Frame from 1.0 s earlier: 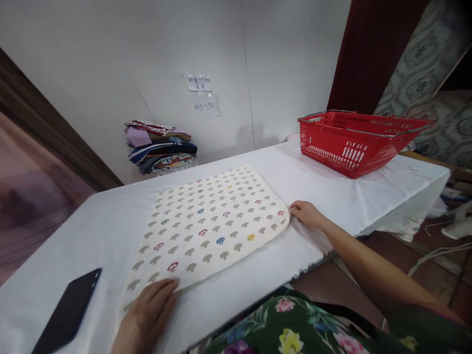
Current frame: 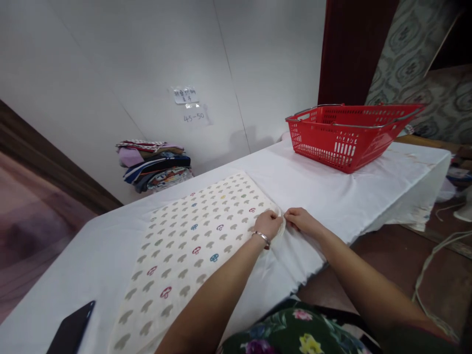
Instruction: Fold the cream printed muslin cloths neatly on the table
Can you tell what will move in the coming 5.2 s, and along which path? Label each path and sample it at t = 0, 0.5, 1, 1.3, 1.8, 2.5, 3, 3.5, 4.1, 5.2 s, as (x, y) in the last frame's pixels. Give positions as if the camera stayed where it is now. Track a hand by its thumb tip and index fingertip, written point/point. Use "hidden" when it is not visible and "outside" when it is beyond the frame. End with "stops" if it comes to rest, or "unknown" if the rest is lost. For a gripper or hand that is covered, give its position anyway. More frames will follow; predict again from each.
left hand: (280, 220)/(280, 224) (285, 224)/(279, 221) (271, 212)/(271, 218) (275, 217)/(274, 218) (281, 222)/(280, 222) (263, 210)/(264, 210) (284, 225)/(280, 221) (286, 227)/(283, 220) (282, 228)/(283, 223) (283, 239)/(286, 232)
right hand: (285, 218)/(287, 222) (285, 218)/(286, 223) (280, 218)/(287, 225) (285, 217)/(288, 223) (285, 217)/(289, 222) (280, 222)/(286, 224) (283, 216)/(286, 219) (282, 214)/(288, 220) (282, 212)/(287, 220) (283, 221)/(283, 213)

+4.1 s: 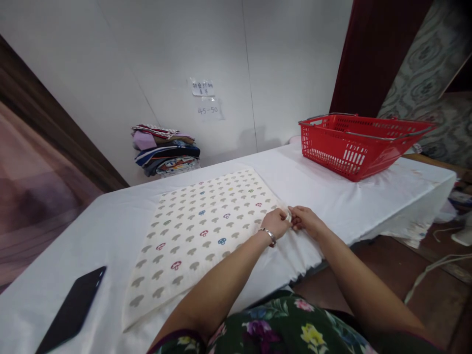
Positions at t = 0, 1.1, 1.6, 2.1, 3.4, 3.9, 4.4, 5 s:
cream mushroom-print muslin cloth: (209, 219) (212, 220) (216, 219) (223, 219) (213, 170) (238, 179) (245, 222) (244, 221)
left hand: (286, 223)/(287, 219) (287, 232)/(289, 226) (210, 274)/(222, 261) (122, 332)/(141, 296) (65, 177)/(68, 172) (52, 88)/(70, 95) (178, 192)/(175, 193) (178, 198)/(176, 195)
right hand: (288, 207)/(291, 215) (288, 216)/(288, 209) stops

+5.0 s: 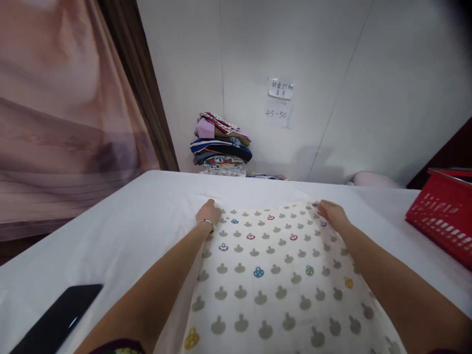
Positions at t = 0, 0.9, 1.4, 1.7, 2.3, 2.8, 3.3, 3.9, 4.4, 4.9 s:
cream mushroom-print muslin cloth: (280, 275) (270, 271) (270, 269) stops
left hand: (216, 209)/(214, 204) (242, 210)/(242, 211) (240, 208)/(240, 207) (251, 217)/(251, 208) (253, 221)/(250, 210) (253, 220)/(250, 209) (249, 253)/(248, 235) (207, 323)/(204, 289) outside/(195, 325) outside/(197, 329)
right hand: (319, 204)/(319, 202) (292, 207)/(287, 207) (292, 205)/(287, 203) (294, 209)/(292, 202) (305, 209)/(308, 203) (321, 229)/(321, 222) (381, 279)/(375, 262) (457, 336)/(449, 338) (466, 337)/(469, 342) (462, 353)/(466, 348)

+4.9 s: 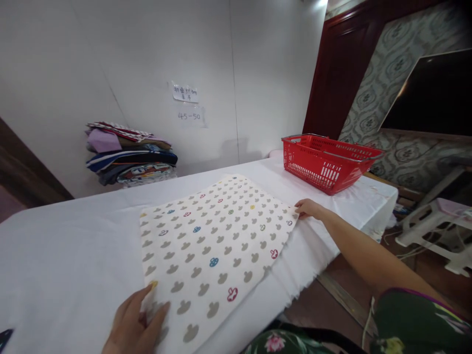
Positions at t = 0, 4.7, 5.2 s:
cream mushroom-print muslin cloth: (218, 236) (228, 250) (221, 226)
left hand: (164, 302)/(152, 287) outside (96, 245)/(105, 243)

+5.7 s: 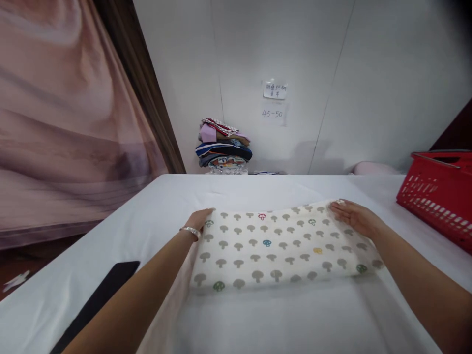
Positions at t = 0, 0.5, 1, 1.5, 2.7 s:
cream mushroom-print muslin cloth: (280, 246) (275, 245) (274, 247) (273, 246) (271, 241)
left hand: (212, 210)/(213, 214) (223, 214)/(222, 207) (246, 216)/(244, 218) (248, 216)/(246, 214) (264, 227)/(262, 213)
right hand: (337, 207)/(338, 202) (319, 211)/(315, 205) (303, 210)/(302, 213) (302, 211)/(296, 209) (294, 210)/(292, 203)

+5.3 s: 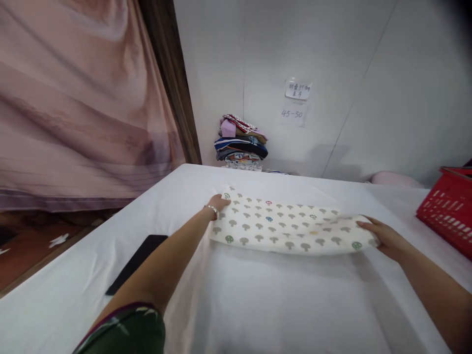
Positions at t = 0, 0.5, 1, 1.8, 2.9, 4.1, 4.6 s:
cream mushroom-print muslin cloth: (288, 226) (274, 195) (267, 211) (262, 210) (261, 253) (264, 250) (258, 245)
right hand: (355, 223)/(353, 217) (336, 200)/(339, 193) (321, 206)/(324, 200) (305, 199)/(295, 186) unknown

